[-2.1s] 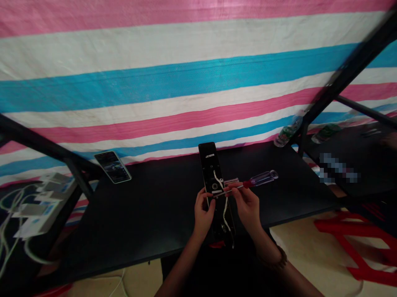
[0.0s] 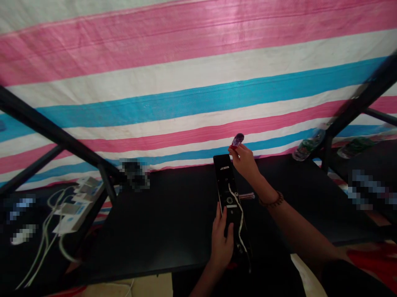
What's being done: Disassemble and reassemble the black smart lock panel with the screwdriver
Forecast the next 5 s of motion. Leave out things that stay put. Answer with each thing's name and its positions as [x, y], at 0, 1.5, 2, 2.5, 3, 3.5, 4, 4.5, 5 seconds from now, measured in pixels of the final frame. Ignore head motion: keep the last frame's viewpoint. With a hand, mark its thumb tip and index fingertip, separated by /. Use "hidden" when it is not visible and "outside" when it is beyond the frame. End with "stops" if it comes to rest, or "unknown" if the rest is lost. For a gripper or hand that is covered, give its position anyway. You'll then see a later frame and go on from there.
screwdriver with purple and red handle: [234, 147] [235, 135] [235, 133] [237, 134] [241, 138] [243, 137] [245, 136] [269, 159] [282, 176]
left hand: [231, 224]/[226, 207] [229, 221]/[225, 206] [229, 221]/[225, 205] [229, 221]/[226, 205] [229, 221]/[226, 206] [229, 221]/[226, 206] [229, 221]/[226, 205] [218, 201]/[214, 190] [210, 199]/[211, 198]
right hand: [230, 149]/[228, 153] [228, 141]/[228, 144] [229, 139]/[226, 139] [230, 140]/[228, 139] [233, 141]/[231, 142] [235, 141]/[233, 143] [235, 140]/[233, 142] [257, 161]/[254, 162] [272, 177]/[266, 179]

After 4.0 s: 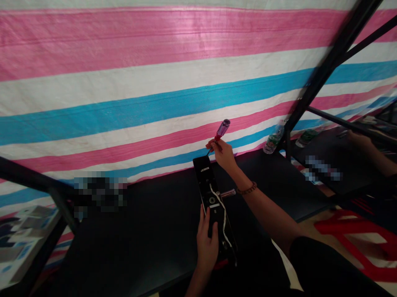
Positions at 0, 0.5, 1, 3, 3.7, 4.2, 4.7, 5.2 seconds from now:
screwdriver with purple and red handle: [218, 138] [240, 156] [253, 170] [240, 183] stops
black lock cover plate: [213, 204] [213, 204] [213, 204] [313, 179] [258, 195] stops
small brass metal plate: hidden hidden hidden [212, 203] [191, 238] [195, 239] [192, 241] [192, 241]
left hand: [214, 221]/[209, 207] [199, 204]/[195, 194] [191, 204]/[193, 203] [213, 201]/[214, 195] [190, 235]/[189, 227] [191, 227]/[192, 221] [199, 175]/[200, 175] [198, 178]/[199, 177]
right hand: [210, 142]/[209, 144] [230, 159]/[228, 161] [246, 172]/[242, 175] [313, 165]/[304, 153] [247, 172]/[244, 170] [212, 203]/[209, 200] [240, 200]/[238, 197] [206, 196]/[203, 195]

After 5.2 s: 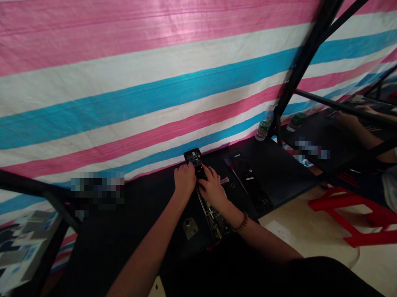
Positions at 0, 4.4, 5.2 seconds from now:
left hand: [191, 169]/[192, 170] [161, 213]/[163, 209] [206, 212]/[195, 204]
right hand: [200, 186]/[198, 185] [233, 186]/[229, 182] [233, 188]/[230, 183]

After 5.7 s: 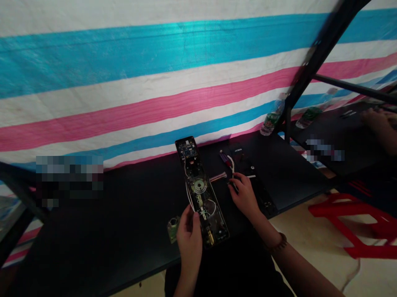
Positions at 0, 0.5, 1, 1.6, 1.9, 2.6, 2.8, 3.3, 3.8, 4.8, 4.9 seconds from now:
white cable: [235, 176] [235, 176] [235, 179] [236, 180] [234, 181] [233, 184] stops
left hand: [197, 211]/[193, 204] [194, 206]/[191, 201] [194, 209]/[190, 202] [198, 211]/[190, 200] [196, 210]/[190, 200] [197, 210]/[191, 200] [194, 209]/[190, 200] [194, 209]/[189, 200] [194, 209]/[189, 200] [171, 227]/[167, 220] [175, 224]/[172, 220]
right hand: [230, 185]/[228, 181] [230, 185]/[227, 181] [232, 183]/[229, 178] [232, 184]/[229, 179] [229, 180]/[226, 175] [200, 189]/[193, 183] [200, 188]/[193, 183] [209, 183]/[205, 177] [201, 187]/[195, 182] [210, 185]/[205, 175] [212, 182]/[207, 175]

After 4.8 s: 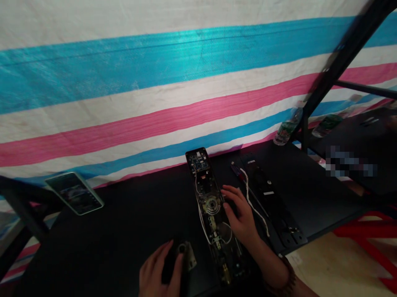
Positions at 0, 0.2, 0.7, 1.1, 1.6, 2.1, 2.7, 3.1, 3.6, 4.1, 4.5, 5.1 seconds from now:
small brass metal plate: [187, 256] [188, 253] [214, 213] [218, 207] [215, 209] [215, 209] [211, 212] [212, 214] stops
left hand: [181, 253]/[175, 243] [186, 250]/[181, 242] [207, 211]/[206, 204] [214, 205]/[212, 199] [211, 219]/[205, 205] [217, 216]/[204, 199] [216, 225]/[199, 211] [217, 225]/[201, 211] [217, 228]/[201, 212] stops
right hand: [226, 203]/[220, 192] [228, 200]/[221, 191] [226, 195]/[220, 190] [225, 194]/[219, 190] [226, 194]/[220, 191] [228, 194]/[223, 190] [199, 189]/[197, 190] [200, 192]/[197, 192] [202, 193]/[198, 194] stops

